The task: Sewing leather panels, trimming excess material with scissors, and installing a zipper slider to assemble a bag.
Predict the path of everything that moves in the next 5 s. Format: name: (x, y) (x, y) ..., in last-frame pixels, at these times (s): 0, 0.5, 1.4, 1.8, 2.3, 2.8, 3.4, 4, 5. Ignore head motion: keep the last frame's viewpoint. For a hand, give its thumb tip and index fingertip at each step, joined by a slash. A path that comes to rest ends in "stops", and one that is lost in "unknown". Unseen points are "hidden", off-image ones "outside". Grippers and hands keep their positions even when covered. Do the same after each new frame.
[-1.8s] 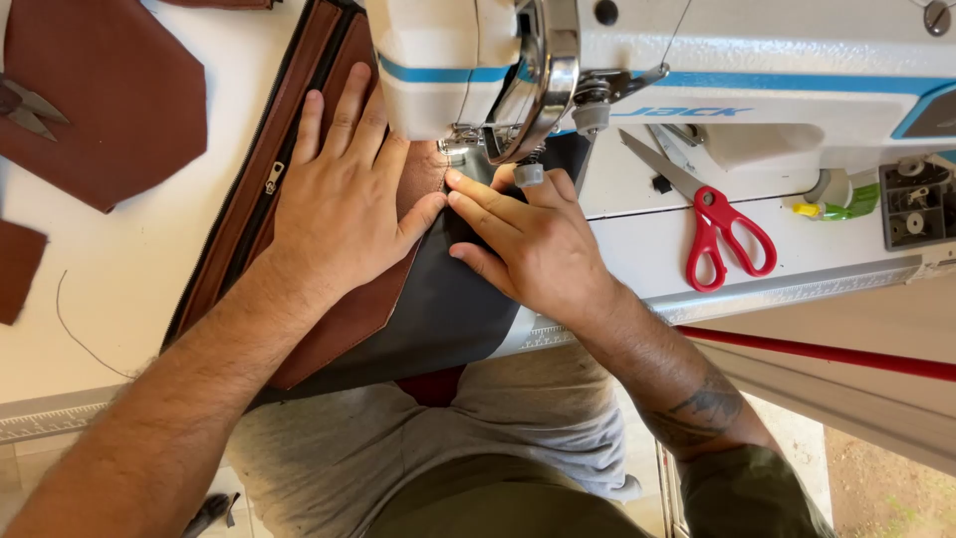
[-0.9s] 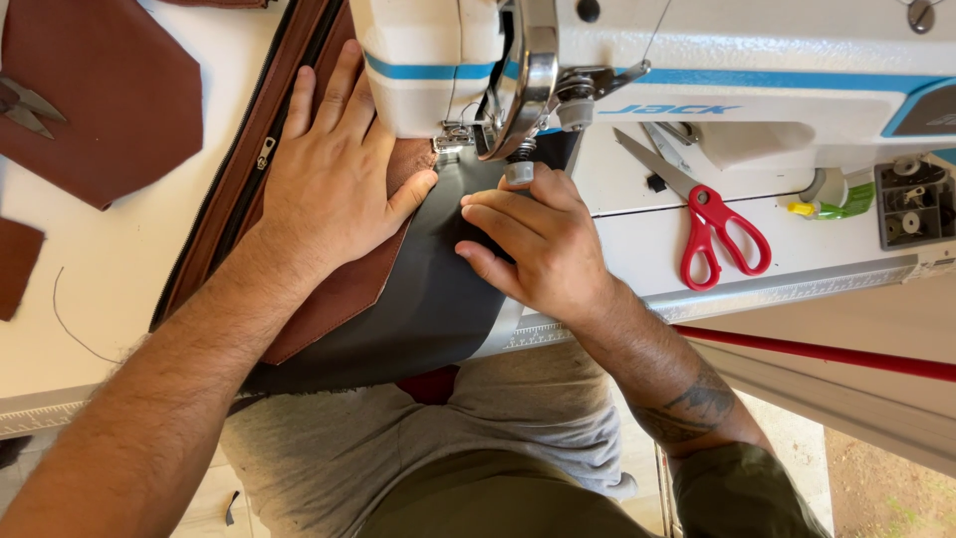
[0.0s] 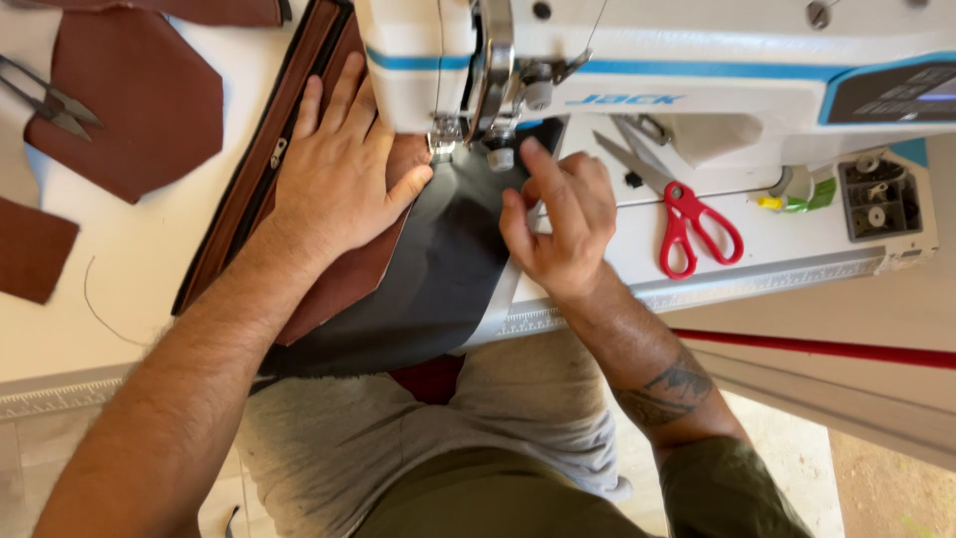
brown leather zipper panel with black lining: (363, 182) (391, 225) (380, 233) (382, 228) (377, 218) (373, 195) (374, 188) (372, 170) (366, 140)
left hand: (433, 172)/(404, 74) (445, 213)/(376, 124) (415, 288)/(371, 161) (418, 307)/(380, 166) (422, 300)/(379, 163) (413, 279)/(376, 138) (405, 266)/(375, 179) (416, 288)/(373, 158) (415, 249)/(370, 123)
right hand: (514, 185)/(529, 146) (516, 193)/(513, 186) (437, 330)/(419, 286) (441, 301)/(436, 257) (445, 288)/(436, 247) (449, 272)/(433, 225) (447, 278)/(434, 248) (447, 273)/(434, 235) (447, 256)/(438, 199)

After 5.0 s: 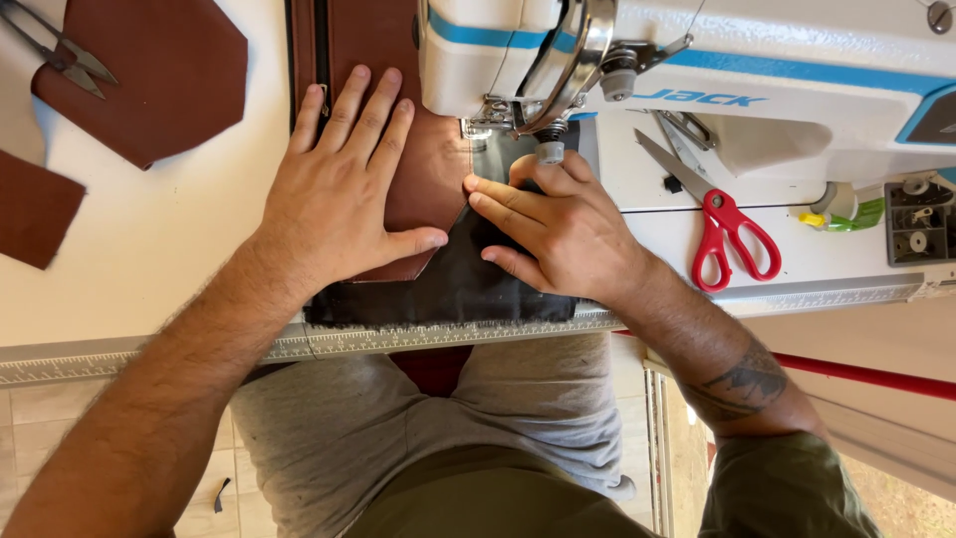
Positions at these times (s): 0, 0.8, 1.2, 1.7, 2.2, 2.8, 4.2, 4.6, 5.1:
brown leather zipper panel with black lining: (403, 120) (390, 69) (405, 76) (393, 70) (394, 73) (388, 43) (345, 41) (338, 44) (341, 50)
curved brown leather piece with black trim: hidden outside outside (78, 60) stops
left hand: (442, 240)/(406, 101) outside outside (368, 179)/(387, 121) (423, 231)/(418, 123) (423, 210)/(416, 108) (461, 218)/(407, 117) (453, 213)/(427, 109) (455, 234)/(435, 120)
right hand: (480, 251)/(475, 189) (503, 246)/(493, 182) (501, 245)/(499, 190) (475, 255)/(472, 177) (472, 258)/(475, 177) (488, 253)/(501, 208) (513, 221)/(526, 196) (477, 254)/(459, 191) (472, 249)/(475, 184)

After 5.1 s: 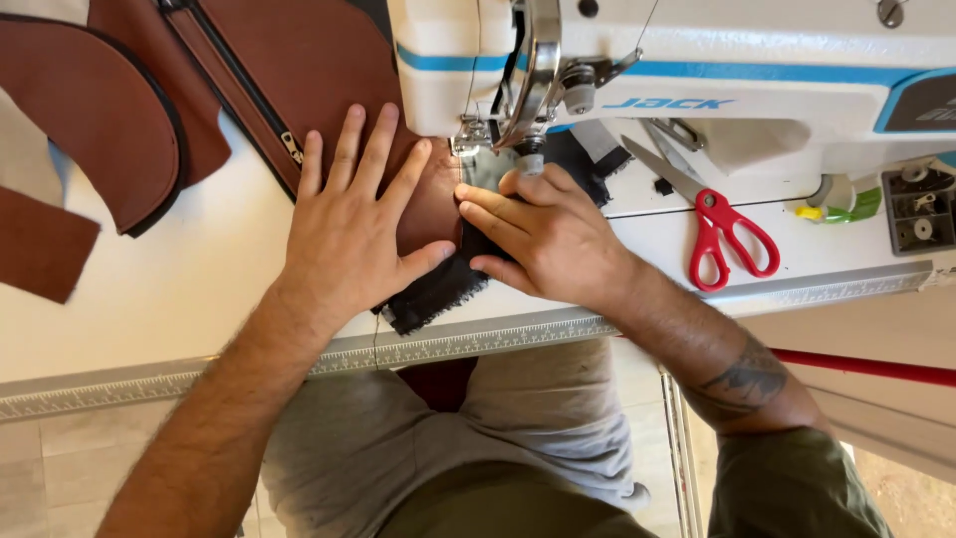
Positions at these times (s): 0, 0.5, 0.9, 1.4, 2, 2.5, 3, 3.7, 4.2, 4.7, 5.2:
brown leather zipper panel with black lining: (332, 82) (327, 69) (326, 58) (321, 50) (324, 40) (320, 39) (318, 33) (318, 30) (296, 33) (280, 35) (248, 149)
left hand: (451, 249)/(425, 141) (452, 235)/(424, 125) (454, 223)/(420, 118) (454, 203)/(418, 87) (460, 189)/(420, 73) (436, 193)/(432, 93) (435, 181)/(428, 84) (431, 172)/(424, 74) unknown
right hand: (467, 263)/(466, 199) (467, 260)/(464, 192) (467, 266)/(462, 201) (468, 248)/(465, 186) (471, 257)/(467, 194) (471, 251)/(467, 183) (473, 260)/(480, 205) (475, 264)/(480, 208) (489, 244)/(493, 206) (498, 253)/(509, 217) (495, 245)/(506, 222)

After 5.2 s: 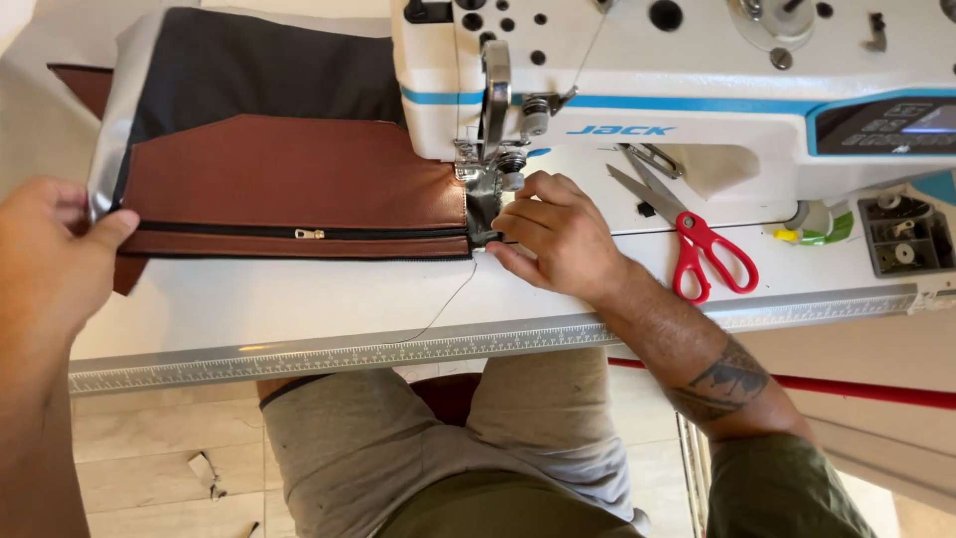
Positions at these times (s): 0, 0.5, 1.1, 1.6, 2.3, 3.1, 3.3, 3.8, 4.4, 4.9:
brown leather zipper panel with black lining: (284, 164) (288, 157) (293, 168) (295, 168) (290, 151) (293, 151) (292, 154) (288, 146) (293, 145) (299, 144)
left hand: (124, 213)/(92, 203) (445, 206)/(437, 152) (455, 213)/(439, 153) (449, 215)/(444, 171) (444, 202)/(441, 158) (440, 233)/(451, 200) (440, 228)/(450, 199) (435, 217)/(443, 190) (447, 235)/(450, 196) (444, 216)/(450, 192)
right hand: (484, 244)/(495, 226) (482, 245)/(477, 203) (470, 265)/(461, 219) (467, 268)/(465, 222) (465, 260)/(463, 210) (465, 259)/(466, 212) (463, 260)/(465, 214) (463, 262)/(465, 205) (462, 263)/(467, 215) (465, 259)/(471, 216)

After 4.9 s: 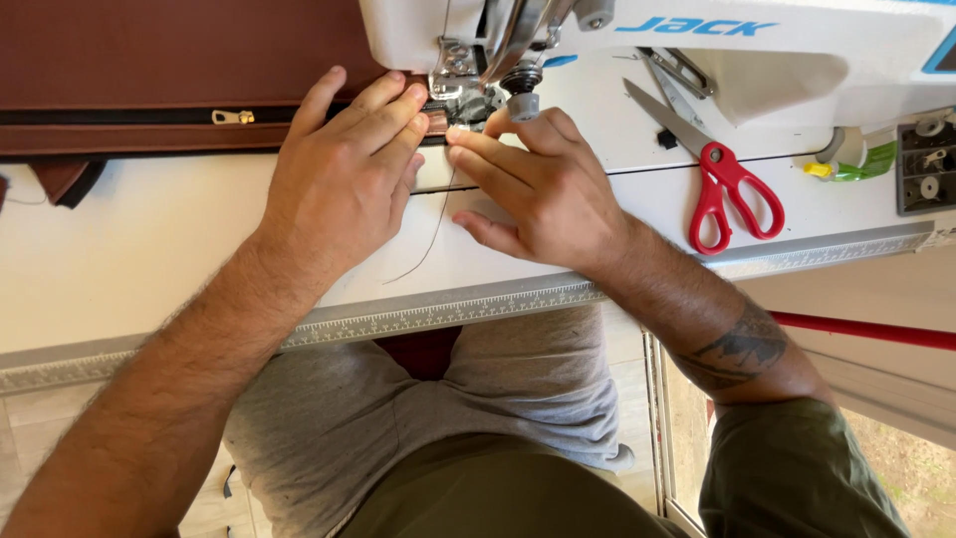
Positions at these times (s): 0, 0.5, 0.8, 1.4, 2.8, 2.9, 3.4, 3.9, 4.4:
left hand: (419, 152)/(425, 118) (413, 139)/(420, 111) (408, 132)/(420, 106) (408, 126)/(419, 100) (409, 122)/(418, 98) (410, 122)/(419, 101) (410, 125)/(418, 100) (410, 113)/(417, 88) (412, 109)/(416, 79)
right hand: (452, 215)/(457, 155) (498, 171)/(506, 116) (499, 169)/(507, 113) (489, 163)/(507, 104) (494, 159)/(510, 104) stops

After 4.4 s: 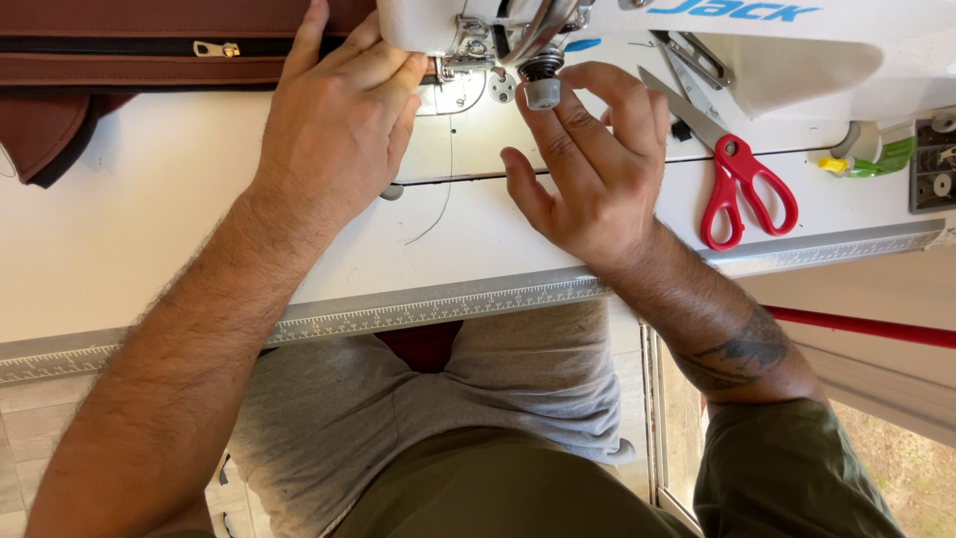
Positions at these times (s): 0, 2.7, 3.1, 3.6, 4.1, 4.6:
brown leather zipper panel with black lining: (182, 18) (23, 206) outside outside outside outside
red-handled scissors: (732, 154) (732, 154) (732, 154) (731, 162) (577, 367) (454, 454)
left hand: (418, 91)/(422, 59) (219, 279)/(226, 244) (149, 339)/(166, 292) (135, 341)/(166, 317) (161, 411)/(201, 368) (71, 418)/(100, 349)

